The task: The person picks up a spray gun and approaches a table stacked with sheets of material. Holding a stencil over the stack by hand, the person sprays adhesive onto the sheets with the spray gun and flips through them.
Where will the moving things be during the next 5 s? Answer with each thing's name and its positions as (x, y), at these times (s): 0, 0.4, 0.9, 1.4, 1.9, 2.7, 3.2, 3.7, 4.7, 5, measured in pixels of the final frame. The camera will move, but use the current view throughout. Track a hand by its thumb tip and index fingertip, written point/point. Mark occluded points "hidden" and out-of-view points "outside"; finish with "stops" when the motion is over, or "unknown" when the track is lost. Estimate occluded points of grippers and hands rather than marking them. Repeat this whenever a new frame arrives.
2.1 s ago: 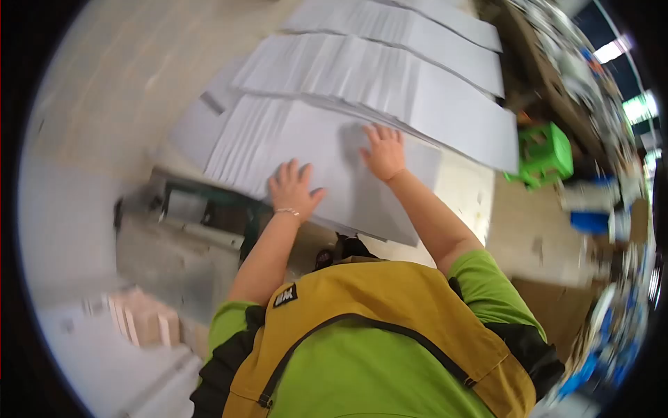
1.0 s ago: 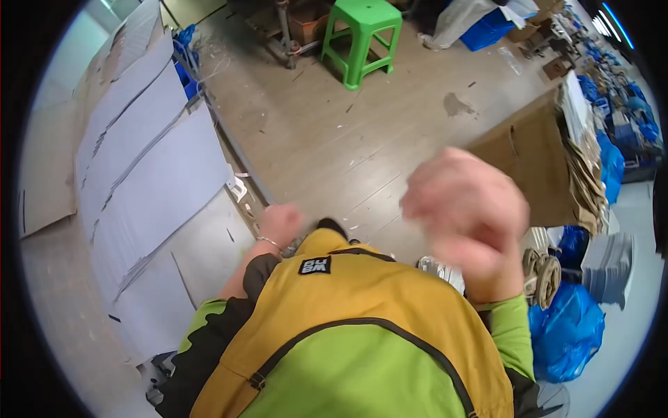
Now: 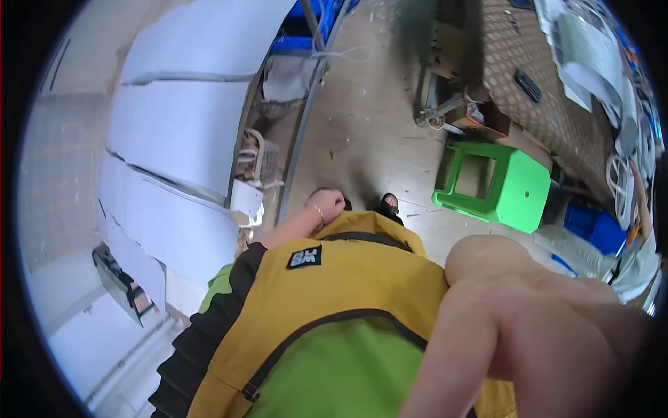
metal spray gun with canister: hidden hidden (271, 110) (260, 114) (314, 118) (314, 25) (249, 6) (232, 57) (168, 338) (169, 309)
translucent white air hose: (334, 53) (334, 53) (334, 53) (321, 47) (354, 62) hidden hidden hidden hidden hidden
left hand: (343, 204)/(342, 204) (315, 134)/(312, 135) (260, 105)/(262, 111) (251, 117)/(250, 120) (309, 123)/(306, 125) (254, 77)/(270, 62) (211, 47)/(237, 27) (206, 114)/(229, 89) (271, 376)/(270, 364) (268, 375)/(268, 366)
right hand: (446, 354)/(449, 350) (362, 124)/(363, 117) (388, 142)/(388, 135) (376, 147)/(377, 142) (347, 125)/(343, 111) (343, 19)/(325, 9) (269, 4)/(253, 2) (244, 46)/(232, 49) (168, 337)/(164, 333) (169, 310)/(167, 306)

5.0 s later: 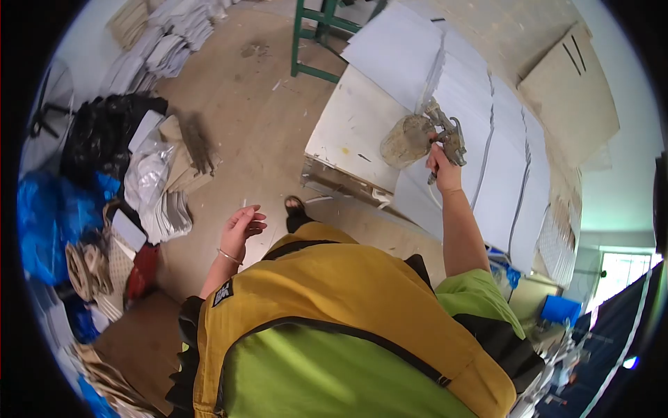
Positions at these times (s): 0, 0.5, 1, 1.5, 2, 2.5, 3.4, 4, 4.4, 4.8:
metal spray gun with canister: (426, 138) (423, 145) (417, 161) (410, 173) (411, 162) (413, 157) (418, 157) (454, 169) (515, 220) (527, 308)
white stencil sheet with black stripe: (433, 18) (433, 18) (433, 18) (433, 18) (437, 18) outside (493, 63) (429, 27) (476, 45) (557, 165)
translucent white air hose: hidden (481, 194) (475, 160) (461, 175) (471, 171) (468, 165) (469, 217) hidden hidden hidden
left hand: (250, 212)/(258, 209) (257, 133)/(256, 136) (237, 90)/(238, 88) outside/(403, 2) (416, 6)/(411, 7) outside (444, 29)/(448, 23) (380, 12)/(379, 7) (418, 19)/(415, 13) (495, 97)/(491, 83)
right hand: (433, 145)/(429, 138) (428, 153)/(429, 149) (431, 170)/(440, 166) (432, 182)/(439, 183) (428, 170)/(437, 178) (432, 163)/(439, 174) (423, 173)/(430, 166) (457, 182)/(457, 180) (520, 238)/(523, 235) (526, 327)/(525, 327)

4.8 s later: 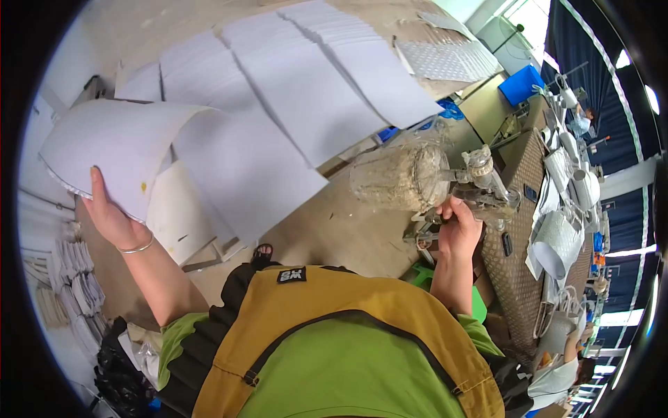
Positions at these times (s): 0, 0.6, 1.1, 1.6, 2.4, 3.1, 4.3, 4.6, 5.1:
metal spray gun with canister: (433, 178) (501, 183) (498, 98) (437, 64) (441, 67) (444, 68) (417, 76) stops
white stencil sheet with black stripe: (117, 141) (367, 29) (352, 81) (355, 84) (356, 87) (357, 85) (391, 66) stops
translucent white air hose: hidden (473, 128) (467, 114) hidden hidden hidden hidden (453, 104) (421, 128)
left hand: (93, 170)/(94, 155) (351, 27)/(347, 17) (329, 88)/(323, 85) (331, 95)/(315, 94) (337, 96)/(314, 91) (333, 94)/(321, 91) (420, 88)/(408, 65) (418, 92)/(407, 71) (415, 84)/(404, 59)
right hand: (457, 198)/(457, 198) (512, 196)/(513, 198) (513, 107)/(514, 112) (449, 69)/(452, 73) (449, 72)/(451, 77) (453, 74)/(456, 78) (423, 85)/(424, 86) (429, 104)/(430, 102) (432, 118)/(430, 123)

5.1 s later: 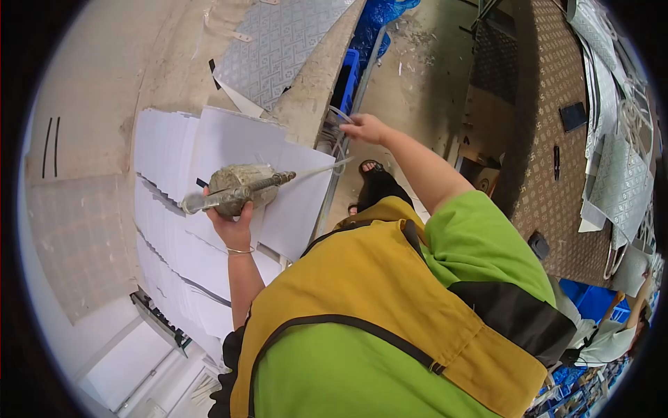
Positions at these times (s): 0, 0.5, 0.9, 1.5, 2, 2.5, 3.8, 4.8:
metal spray gun with canister: (240, 190) (236, 191) (235, 191) (233, 191) (234, 196) (212, 200) (231, 215) (232, 222)
white stencil sheet with black stripe: (228, 152) (228, 152) (228, 152) (228, 152) (228, 152) (229, 185) (221, 195) (214, 206)
translucent white air hose: (336, 162) (379, 152) (439, 136) hidden hidden hidden hidden hidden
left hand: (249, 202)/(207, 187) (251, 204)/(209, 189) (251, 203)/(221, 192) (253, 203)/(212, 194) (236, 214)/(206, 193) (238, 202)/(217, 197) (245, 206)/(217, 198) (246, 207)/(217, 201)
right hand: (342, 128)/(347, 132) (377, 122)/(388, 137) (480, 161)/(486, 167) (247, 207)/(232, 181) (250, 207)/(233, 197) (227, 205)/(219, 200) (229, 213)/(238, 212) (236, 221)/(246, 222)

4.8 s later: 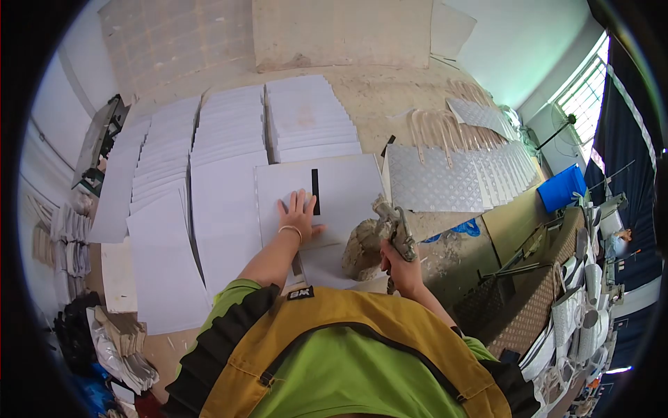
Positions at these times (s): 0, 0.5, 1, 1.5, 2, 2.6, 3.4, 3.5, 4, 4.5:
metal spray gun with canister: (377, 238) (367, 227) (363, 215) (361, 196) (369, 189) (368, 186) (379, 196) (376, 197) (380, 205) (385, 214)
translucent white air hose: hidden hidden hidden (376, 273) (383, 266) (382, 266) (390, 270) (388, 271) (390, 276) (397, 280)
right hand: (384, 242)/(384, 249) (374, 230)/(374, 237) (370, 213)/(370, 221) (367, 191)/(368, 201) (376, 180)/(376, 191) (371, 173)/(371, 184) (384, 185)/(385, 193) (380, 189)/(381, 199) (386, 197)/(386, 206) (391, 206)/(392, 213)

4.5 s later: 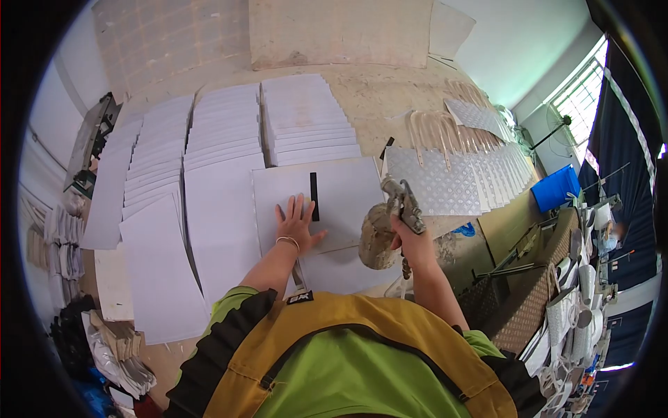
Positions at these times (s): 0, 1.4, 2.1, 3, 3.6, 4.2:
metal spray gun with canister: (389, 223) (345, 154) (351, 163) (390, 207) (390, 221) (389, 239)
translucent white air hose: (401, 289) (390, 261) (393, 264) (408, 282) (401, 287) hidden
right hand: (395, 215)/(395, 221) (339, 137)/(346, 145) (345, 147)/(350, 155) (389, 197)/(390, 201) (393, 215)/(393, 220) (391, 237)/(390, 242)

